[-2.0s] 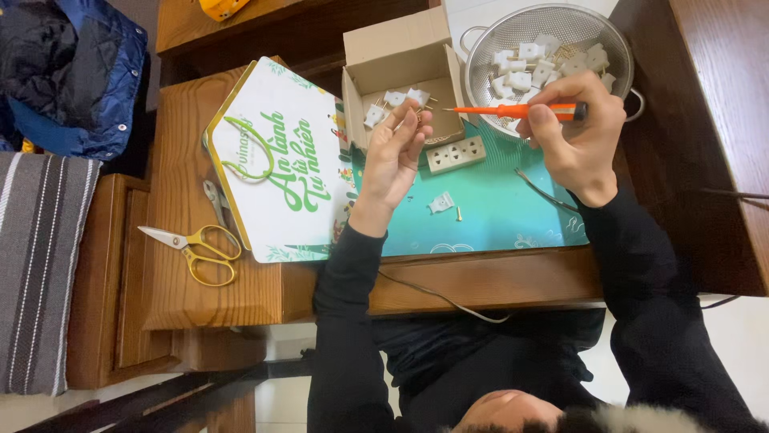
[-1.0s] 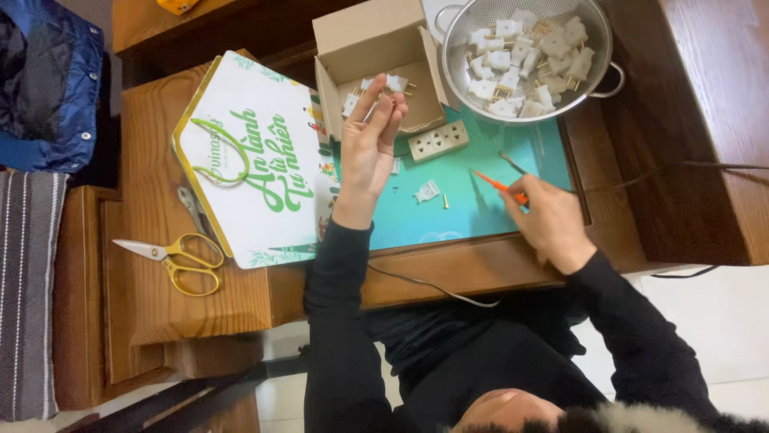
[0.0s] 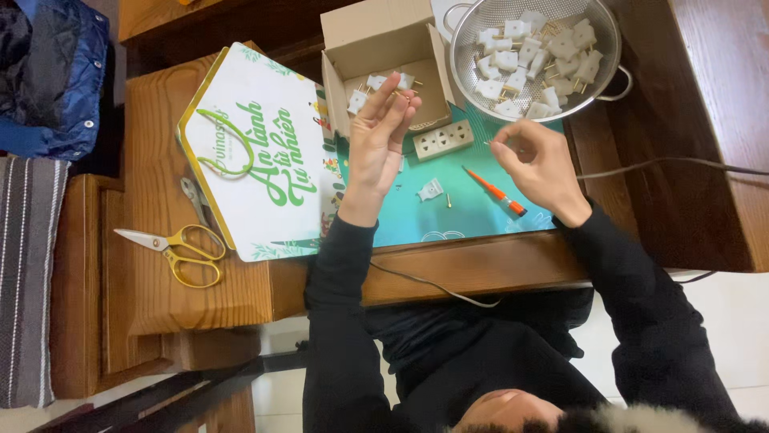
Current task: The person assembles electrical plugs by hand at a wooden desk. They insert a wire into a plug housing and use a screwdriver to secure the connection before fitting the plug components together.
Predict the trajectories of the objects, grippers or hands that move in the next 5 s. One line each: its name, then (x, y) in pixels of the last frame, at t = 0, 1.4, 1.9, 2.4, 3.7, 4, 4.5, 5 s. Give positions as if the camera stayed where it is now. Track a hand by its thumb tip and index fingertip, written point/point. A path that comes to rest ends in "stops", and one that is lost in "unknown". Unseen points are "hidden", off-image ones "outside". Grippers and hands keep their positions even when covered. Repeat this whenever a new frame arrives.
brass plug pin: (401, 94) (422, 112) (426, 109) (425, 112) (419, 105) (418, 105) (410, 101) (424, 107)
grey electrical cable: (589, 177) (579, 108) (574, 120) (566, 123) stops
left hand: (403, 105)/(396, 78) (421, 116)/(423, 103) (429, 119)/(427, 98) (432, 124)/(427, 106) (427, 113)/(425, 99) (424, 109)/(422, 94) (413, 110)/(411, 91) (425, 117)/(429, 98)
right hand: (495, 145)/(498, 152) (455, 111)/(454, 116) (437, 111)/(445, 112) (440, 111)/(443, 115) (448, 109)/(434, 112) (442, 113)/(428, 105) (446, 108)/(438, 104) (439, 108)/(435, 104)

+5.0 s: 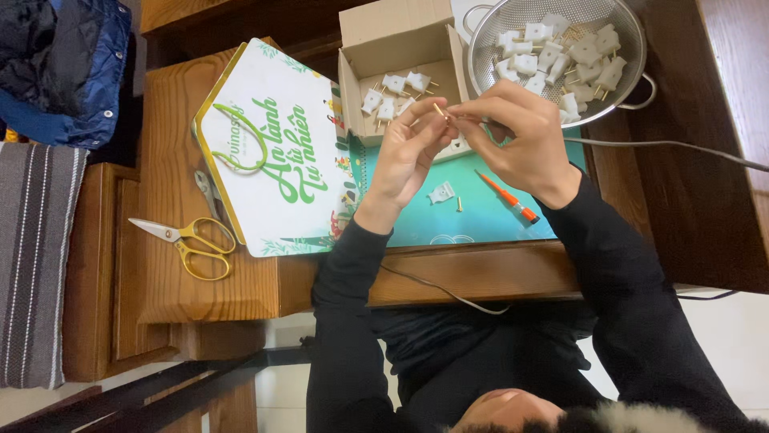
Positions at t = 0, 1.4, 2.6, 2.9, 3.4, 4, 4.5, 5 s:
brass plug pin: (440, 112) (420, 107) (444, 114) (444, 114) (442, 113) (441, 111) (429, 104) (436, 106)
left hand: (441, 123)/(446, 103) (422, 110)/(428, 94) (448, 126)/(448, 99) (448, 126)/(449, 105) (447, 123)/(448, 107) (446, 120)/(451, 110) (431, 111)/(435, 95) (436, 112)/(441, 98)
right hand: (455, 115)/(451, 110) (457, 135)/(450, 132) (455, 117)/(457, 118) (453, 118)/(459, 120) (453, 115)/(461, 120) (455, 114)/(455, 114) (466, 117)/(462, 111) (458, 127)/(458, 126)

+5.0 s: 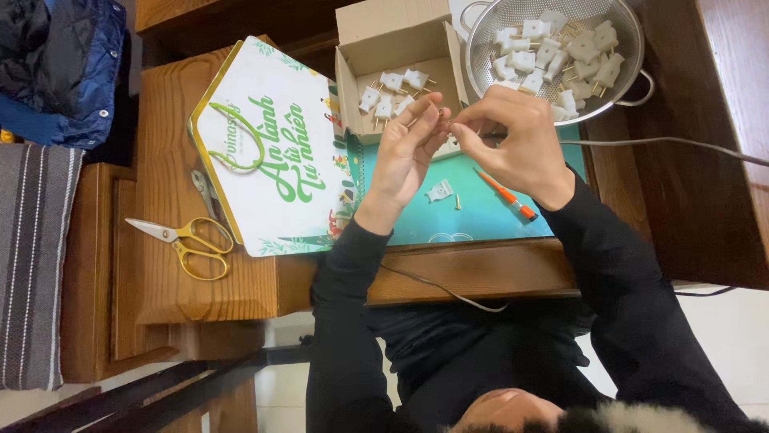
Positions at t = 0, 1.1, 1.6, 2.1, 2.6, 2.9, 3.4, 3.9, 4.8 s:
grey electrical cable: (591, 143) (591, 146) (592, 145) (595, 145) (595, 142) (597, 145) (599, 148) (603, 160) (603, 187)
left hand: (433, 111)/(439, 96) (443, 115)/(439, 96) (447, 118)/(439, 99) (445, 119)/(444, 98) (448, 121)/(450, 99) (444, 119)/(446, 100) (435, 115)/(437, 96) (425, 106)/(429, 95) (426, 106)/(426, 101)
right hand: (455, 125)/(455, 125) (457, 119)/(457, 118) (462, 119)/(463, 117) (452, 115)/(465, 113) (460, 115)/(465, 117) (463, 112)/(458, 112) (469, 106)/(464, 108) (511, 168)/(512, 175) (422, 139)/(429, 134)

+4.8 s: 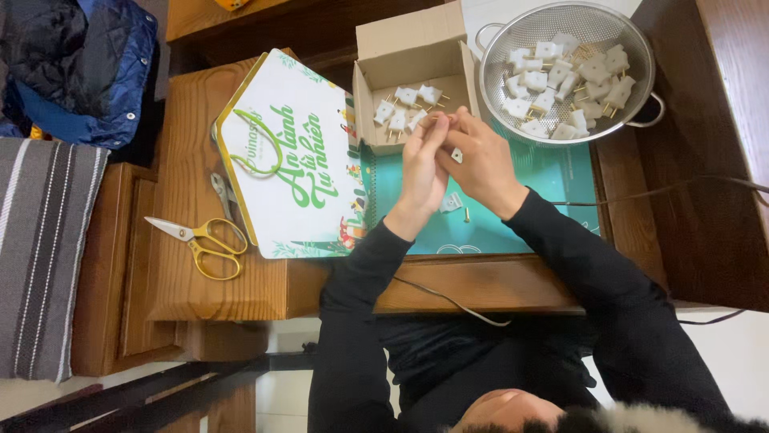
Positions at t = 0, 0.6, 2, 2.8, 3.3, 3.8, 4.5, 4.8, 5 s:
brass plug pin: (445, 117) (438, 110) (461, 127) (463, 127) (463, 131) (462, 127) (464, 127) (455, 121) (453, 120)
left hand: (442, 120)/(442, 115) (436, 115)/(434, 95) (457, 131)/(459, 116) (458, 132)/(459, 122) (460, 134)/(461, 125) (458, 130)/(458, 119) (460, 132)/(461, 118) (452, 127)/(454, 106) (448, 126)/(454, 111)
right hand: (437, 151)/(444, 146) (467, 119)/(470, 116) (468, 127)/(469, 127) (467, 129)/(470, 126) (466, 134)/(471, 129) (468, 130)/(473, 126) (466, 134)/(472, 128) (471, 127)/(471, 123) (490, 111)/(487, 111)

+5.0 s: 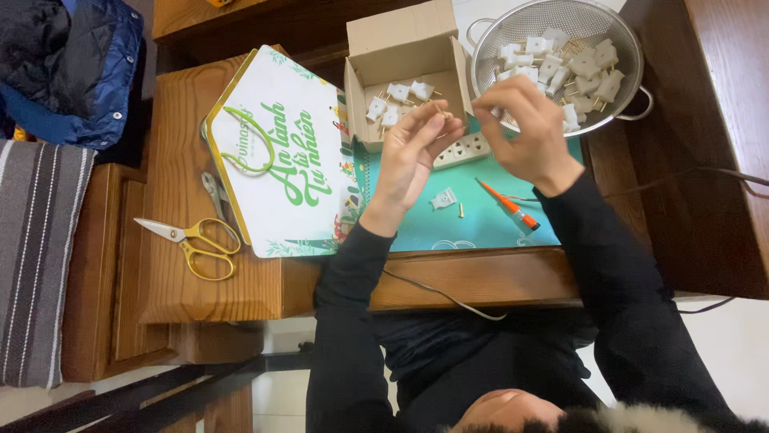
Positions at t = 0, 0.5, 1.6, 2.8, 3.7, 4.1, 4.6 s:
brass plug pin: (445, 114) (434, 106) (434, 110) (453, 122) stops
grey electrical cable: (613, 194) (626, 187) (604, 179) (598, 165) stops
left hand: (440, 121)/(446, 106) (436, 113)/(443, 102) (433, 119)/(437, 98) (454, 127)/(455, 106) (461, 130)/(454, 109) (460, 130)/(454, 109) (454, 130)/(450, 111)
right hand: (481, 105)/(478, 104) (525, 190)/(527, 184) (478, 161)/(479, 167) (478, 132)/(472, 128) stops

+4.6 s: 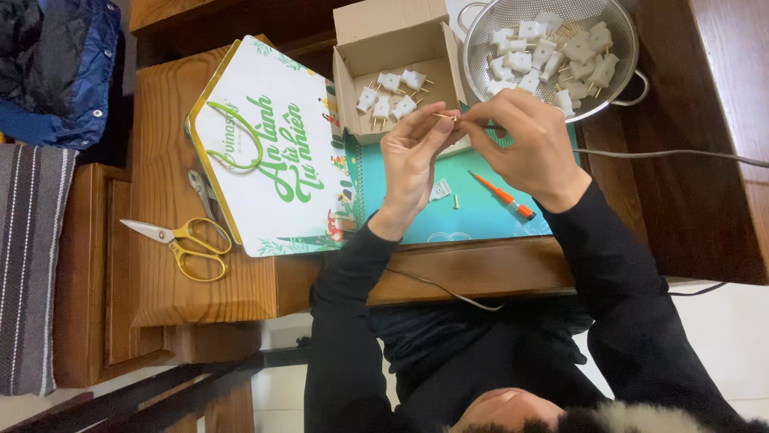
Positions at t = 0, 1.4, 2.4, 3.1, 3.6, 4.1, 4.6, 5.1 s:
brass plug pin: (446, 117) (444, 118) (446, 117) (440, 115) (442, 111) (436, 107) stops
right hand: (472, 117)/(468, 118) (466, 119)/(464, 122) (470, 116)/(466, 118) (467, 115)/(460, 118) (467, 121)/(469, 126) (449, 130)/(458, 128) (460, 125)/(461, 126) (461, 118)/(467, 119)

